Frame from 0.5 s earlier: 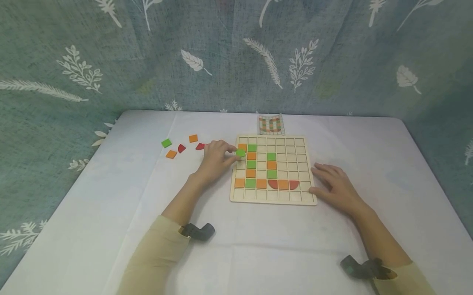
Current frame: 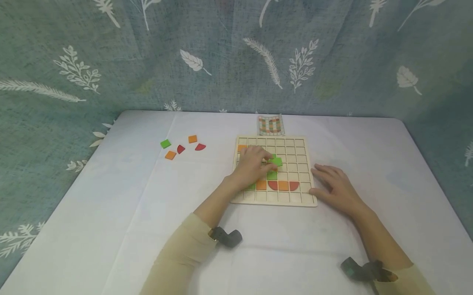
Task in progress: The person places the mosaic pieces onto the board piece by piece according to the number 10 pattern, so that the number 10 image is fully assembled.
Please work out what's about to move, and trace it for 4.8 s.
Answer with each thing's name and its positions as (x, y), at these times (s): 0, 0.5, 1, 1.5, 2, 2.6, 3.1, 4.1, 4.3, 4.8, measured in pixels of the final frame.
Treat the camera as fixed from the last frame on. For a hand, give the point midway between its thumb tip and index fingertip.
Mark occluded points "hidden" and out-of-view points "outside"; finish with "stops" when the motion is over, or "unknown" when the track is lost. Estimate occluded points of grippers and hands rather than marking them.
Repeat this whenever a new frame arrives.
green square tile: (277, 161) (293, 173) stops
orange square tile: (170, 155) (170, 155) (170, 155) (170, 155) (170, 155) (170, 155) (174, 155) (198, 159) (210, 157) (235, 158)
left hand: (266, 163) (283, 172) (284, 175) (263, 170) (223, 162) (172, 150) (167, 154) (189, 161) (201, 159) (227, 159)

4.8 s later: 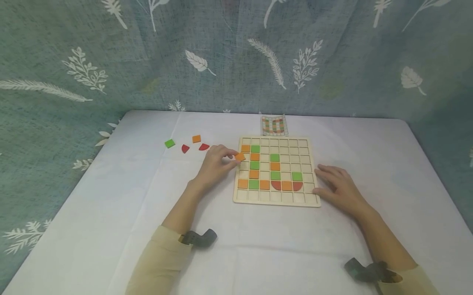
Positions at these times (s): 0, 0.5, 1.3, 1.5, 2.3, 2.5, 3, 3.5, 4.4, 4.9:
orange square tile: (239, 157) (274, 165) (294, 167) stops
red quarter-circle tile: (186, 148) (186, 148) (186, 148) (186, 148) (186, 148) (186, 148) (186, 148) (187, 149) (207, 152) (222, 154)
left hand: (231, 159) (265, 166) (285, 165) (288, 165) (256, 156) (241, 152) (205, 150) (186, 146) (196, 152) (217, 155)

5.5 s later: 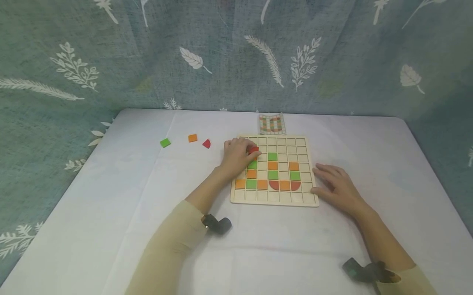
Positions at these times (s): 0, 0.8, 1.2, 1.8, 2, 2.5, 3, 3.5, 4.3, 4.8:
red quarter-circle tile: (253, 149) (273, 148) stops
red quarter-circle tile: (207, 143) (207, 143) (207, 143) (207, 143) (207, 143) (209, 147) (210, 150) (211, 152) (211, 148) (211, 145)
left hand: (250, 150) (263, 146) (247, 143) (263, 146) (257, 142) (223, 137) (205, 146) (201, 150) (205, 146) (202, 143)

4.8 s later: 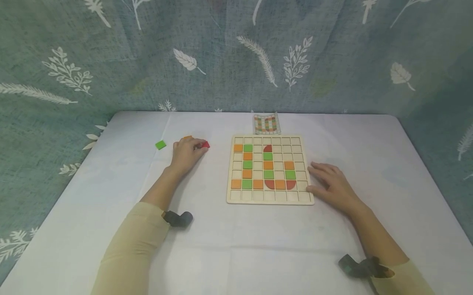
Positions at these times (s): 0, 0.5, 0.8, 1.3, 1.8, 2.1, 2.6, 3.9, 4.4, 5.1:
red quarter-circle tile: (205, 145) (210, 145) (211, 146) (213, 146) (227, 141) (243, 139) (268, 140) (288, 147) stops
left hand: (198, 144) (203, 146) (206, 147) (203, 146) (216, 143) (232, 140) (257, 140) (277, 145) (271, 144) (228, 141)

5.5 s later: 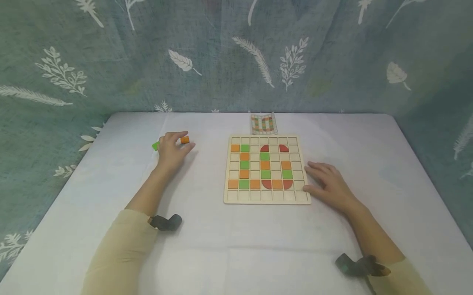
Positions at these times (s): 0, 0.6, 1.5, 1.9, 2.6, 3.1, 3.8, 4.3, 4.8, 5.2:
green square tile: (155, 146) (159, 146) (194, 142) (215, 138) (250, 139) (279, 148) (286, 156) stops
left hand: (183, 138) (151, 145) (186, 142) (207, 138) (244, 140) (272, 148) (280, 155) (256, 141) (216, 133) (183, 131)

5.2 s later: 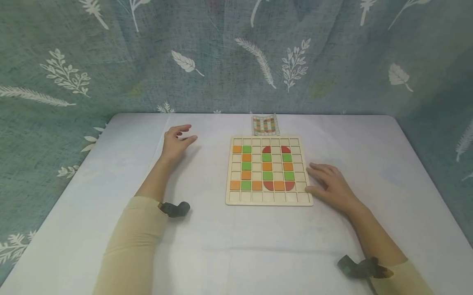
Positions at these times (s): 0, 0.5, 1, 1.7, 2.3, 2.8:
orange square tile: (188, 141) (188, 141) (196, 143) (226, 141) (259, 137) (276, 147)
left hand: (185, 131) (177, 140) (185, 144) (215, 142) (248, 139) (266, 146)

